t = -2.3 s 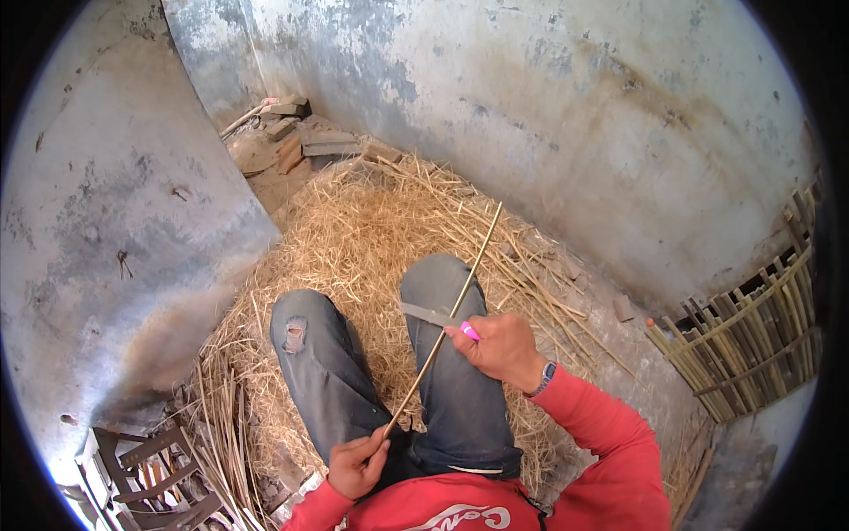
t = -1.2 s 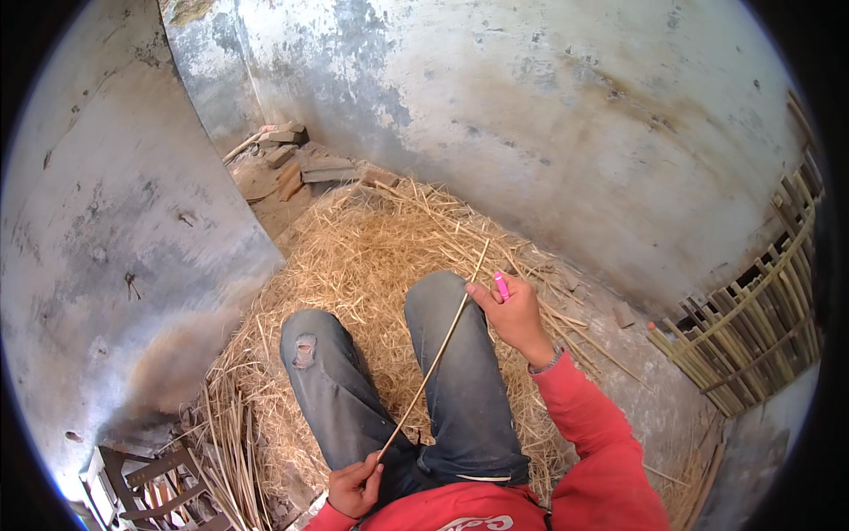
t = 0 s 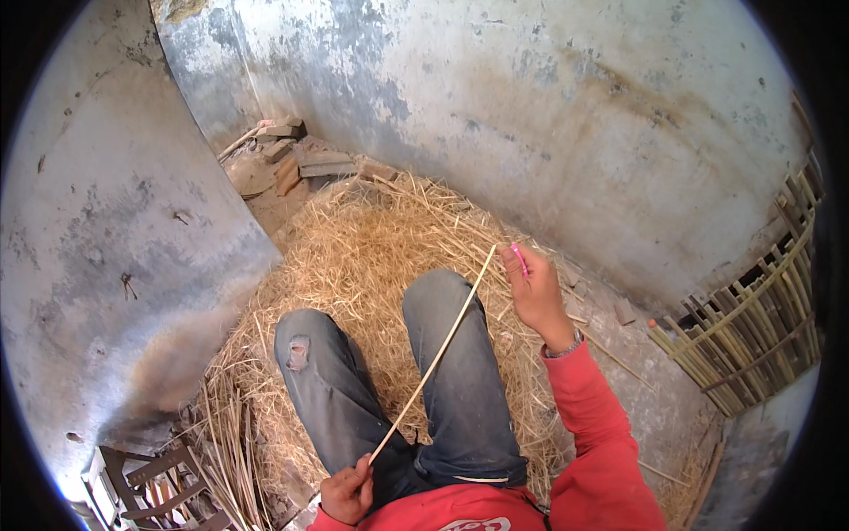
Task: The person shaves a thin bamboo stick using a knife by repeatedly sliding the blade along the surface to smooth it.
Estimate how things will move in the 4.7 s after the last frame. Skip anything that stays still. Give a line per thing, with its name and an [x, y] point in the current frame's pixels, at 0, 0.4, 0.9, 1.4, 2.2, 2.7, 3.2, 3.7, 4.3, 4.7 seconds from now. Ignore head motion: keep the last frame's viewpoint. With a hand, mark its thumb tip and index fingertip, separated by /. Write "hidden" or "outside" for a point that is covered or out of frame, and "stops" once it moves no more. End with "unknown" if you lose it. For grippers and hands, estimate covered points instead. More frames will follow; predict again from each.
thin bamboo stick: [434, 364] [434, 361] [436, 355] [437, 348] [429, 318] stops
pink-handled knife: [517, 255] [516, 250] [500, 268] [477, 297] [472, 291] [515, 243] [455, 307] [483, 249] [455, 300] [463, 276]
right hand: [503, 253]/[505, 264] [519, 256]/[526, 278] [502, 273]/[513, 295] [476, 306]/[489, 319] [477, 297]/[485, 317] [512, 259]/[519, 286] [471, 297]/[486, 314] [488, 257]/[496, 280] [455, 312]/[477, 317] [460, 301]/[478, 304]

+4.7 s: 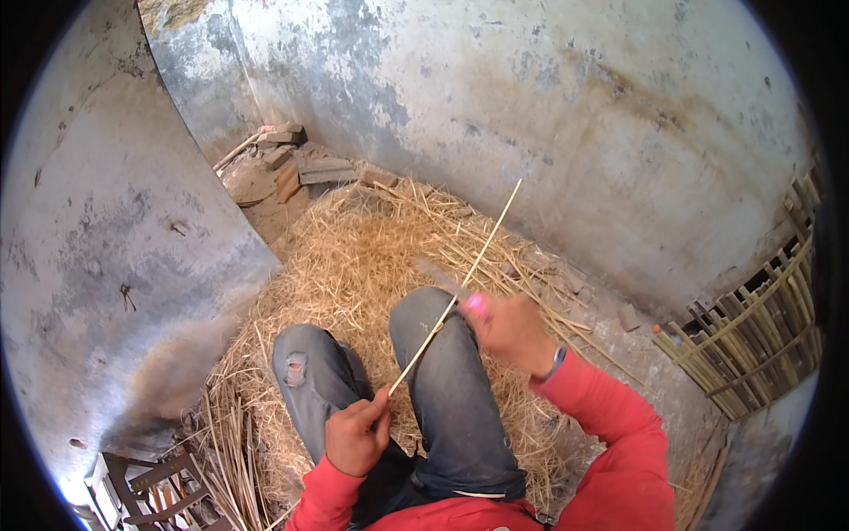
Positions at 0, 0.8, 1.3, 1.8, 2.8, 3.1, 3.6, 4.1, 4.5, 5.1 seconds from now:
thin bamboo stick: [428, 340] [426, 347] [405, 363] [420, 356] [432, 343] [432, 342] [436, 339] [436, 326] [438, 327] [445, 322]
pink-handled knife: [462, 292] [508, 259] [518, 250] [500, 274] [500, 266] [465, 306] [455, 327] [474, 290] [480, 300] [482, 295]
left hand: [387, 411]/[389, 391] [379, 413]/[382, 389] [326, 441]/[327, 425] [356, 428]/[359, 412] [380, 412]/[382, 397] [394, 402]/[393, 391] [385, 419]/[383, 401] [274, 480]/[273, 472] [267, 475]/[266, 467] [276, 466]/[275, 458]
right hand: [458, 317]/[477, 320] [488, 259]/[499, 251] [522, 246]/[511, 264] [506, 280]/[497, 286] [508, 274]/[509, 289] [491, 305]/[489, 319] [465, 324]/[470, 339] [485, 292]/[489, 313] [489, 297]/[496, 332] [491, 292]/[492, 326]

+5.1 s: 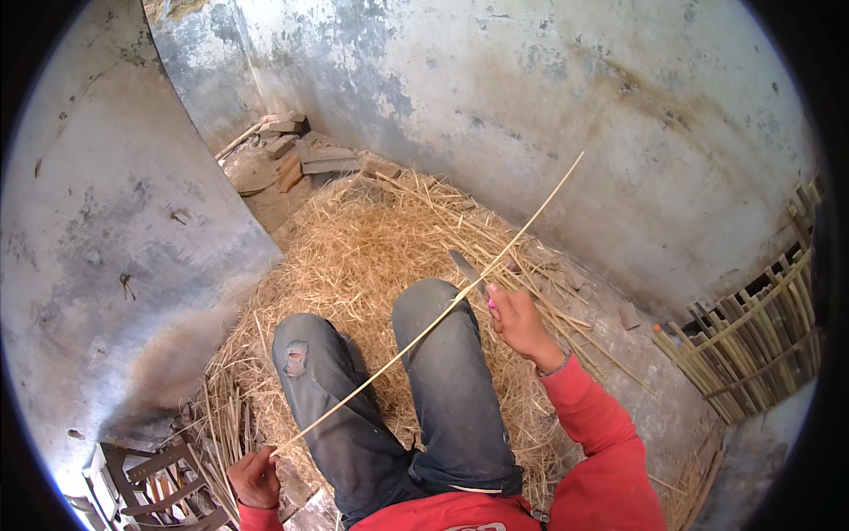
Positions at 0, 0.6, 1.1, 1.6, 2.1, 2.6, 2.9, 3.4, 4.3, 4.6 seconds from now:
thin bamboo stick: [444, 315] [444, 312] [446, 311] [447, 310] [455, 308] [462, 300] [467, 303] [468, 301] [467, 289] [468, 285]
pink-handled knife: [482, 288] [476, 284] [479, 293] [472, 299] [476, 293] [483, 283] [491, 300] [486, 298] [492, 287] [480, 320]
left hand: [272, 458]/[271, 449] [275, 457]/[273, 450] [278, 454]/[276, 448] [281, 451]/[279, 445] [293, 445]/[292, 438] [316, 444]/[316, 437] [316, 441]/[316, 434] [325, 437]/[324, 429] [341, 432]/[340, 424] [344, 433]/[343, 425]
right hand: [491, 285]/[492, 319] [487, 286]/[485, 309] [487, 287]/[497, 322] [481, 291]/[487, 328] [488, 291]/[491, 321] [496, 287]/[498, 309] [498, 293]/[507, 332] [495, 297]/[497, 332] [504, 290]/[503, 313] [485, 310]/[491, 345]

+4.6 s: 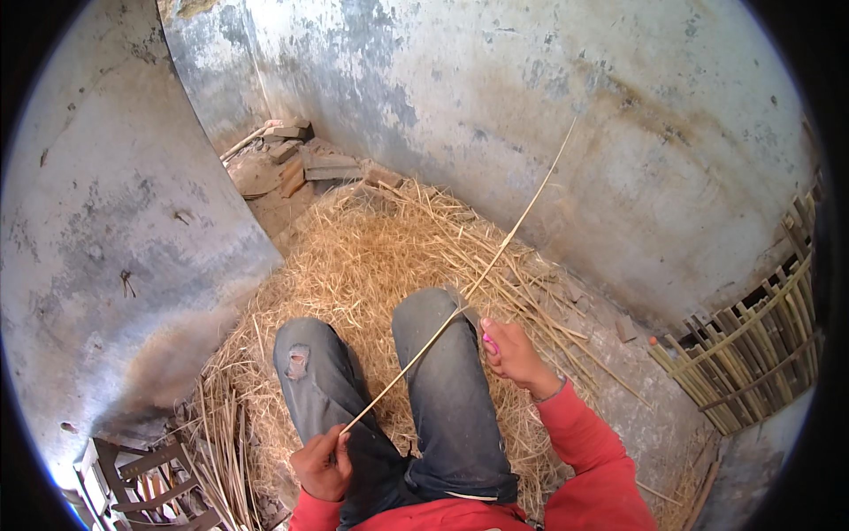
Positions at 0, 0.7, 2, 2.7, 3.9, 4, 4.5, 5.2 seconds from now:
thin bamboo stick: [470, 295] [467, 284] [338, 242] [333, 304] [381, 358] [384, 355] [409, 364] [419, 348]
pink-handled knife: [480, 329] [472, 345] [474, 281] [481, 260] [597, 253] [622, 225] [505, 283] [431, 366]
left hand: [343, 437]/[342, 430] [358, 434]/[355, 427] [306, 311]/[270, 266] [303, 347]/[316, 309] [332, 421]/[341, 402] [343, 415]/[351, 396] [375, 414]/[380, 396] [399, 386]/[404, 384]
right hand: [485, 319]/[491, 354] [476, 332]/[491, 364] [462, 330]/[494, 321] [483, 277]/[492, 281] [591, 250]/[599, 263] [608, 237]/[608, 253] [489, 302]/[506, 313] [436, 376]/[460, 374]

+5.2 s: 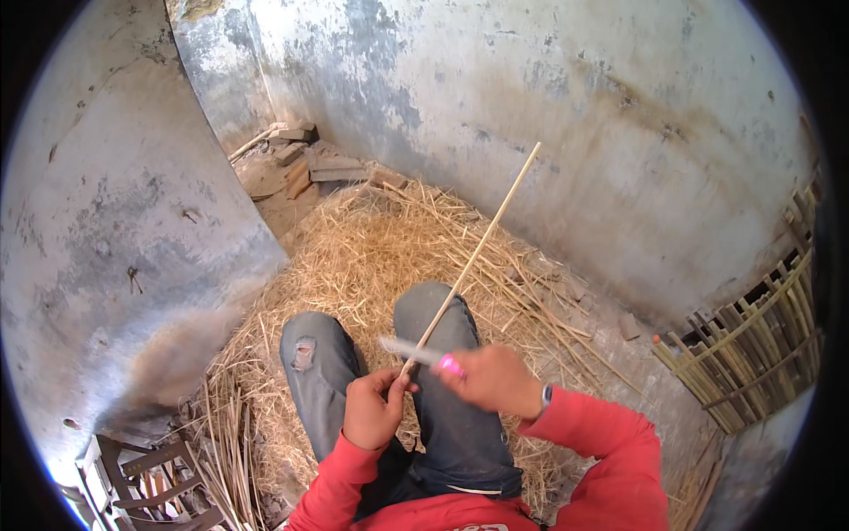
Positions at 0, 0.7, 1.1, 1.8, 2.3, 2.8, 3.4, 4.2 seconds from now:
thin bamboo stick: [423, 341] [429, 337] [426, 340] [411, 361] [420, 353] [402, 366] [411, 372] [444, 343]
pink-handled knife: [435, 358] [446, 313] [449, 323] [519, 253] [450, 347] [581, 219] [520, 248] [453, 350]
left hand: [403, 378]/[408, 377] [417, 369]/[421, 370] [412, 370]/[416, 366] [381, 404]/[385, 392] [379, 412]/[383, 399] [332, 453]/[335, 438] [353, 441]/[353, 435] [427, 375]/[442, 387]
right hand: [440, 368]/[464, 367] [432, 345]/[444, 340] [439, 360]/[456, 365] [516, 256]/[524, 271] [456, 341]/[479, 353] [577, 221]/[582, 246] [503, 252]/[518, 272] [447, 358]/[474, 364]

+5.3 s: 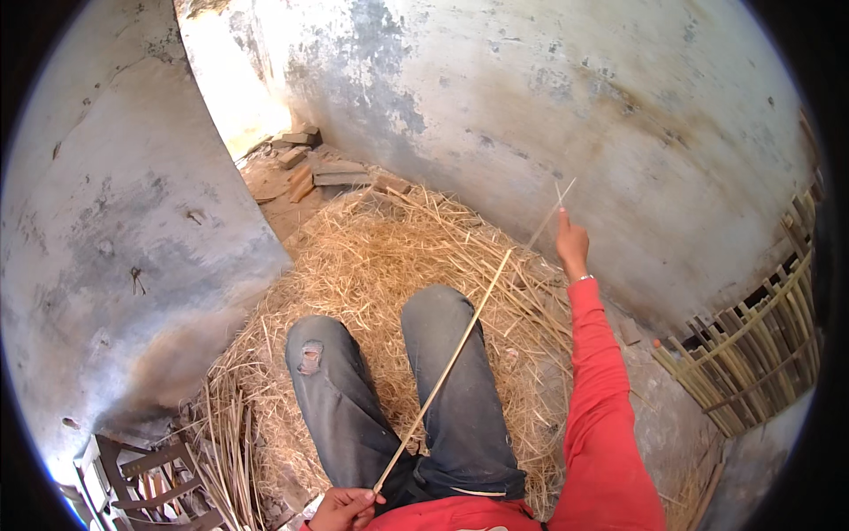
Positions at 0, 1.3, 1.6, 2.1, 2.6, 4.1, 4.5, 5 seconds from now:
thin bamboo stick: [431, 396] [437, 358] [424, 379] [425, 360] [441, 343] [428, 379] [426, 376] [431, 370]
pink-handled knife: [561, 207] [463, 309] [506, 245] [485, 271] [475, 308] [513, 238] [508, 260] [502, 264]
left hand: [373, 490]/[384, 498] [393, 434]/[410, 443] [366, 471]/[382, 480] [382, 441]/[398, 449] [413, 403]/[428, 410] [369, 466]/[384, 473] [366, 467]/[381, 475] [374, 453]/[390, 462]
right hand: [557, 208]/[557, 236] [462, 308]/[482, 321] [504, 240]/[514, 264] [483, 266]/[498, 290] [469, 314]/[491, 329] [517, 240]/[512, 264] [510, 265]/[512, 290] [504, 274]/[504, 297]

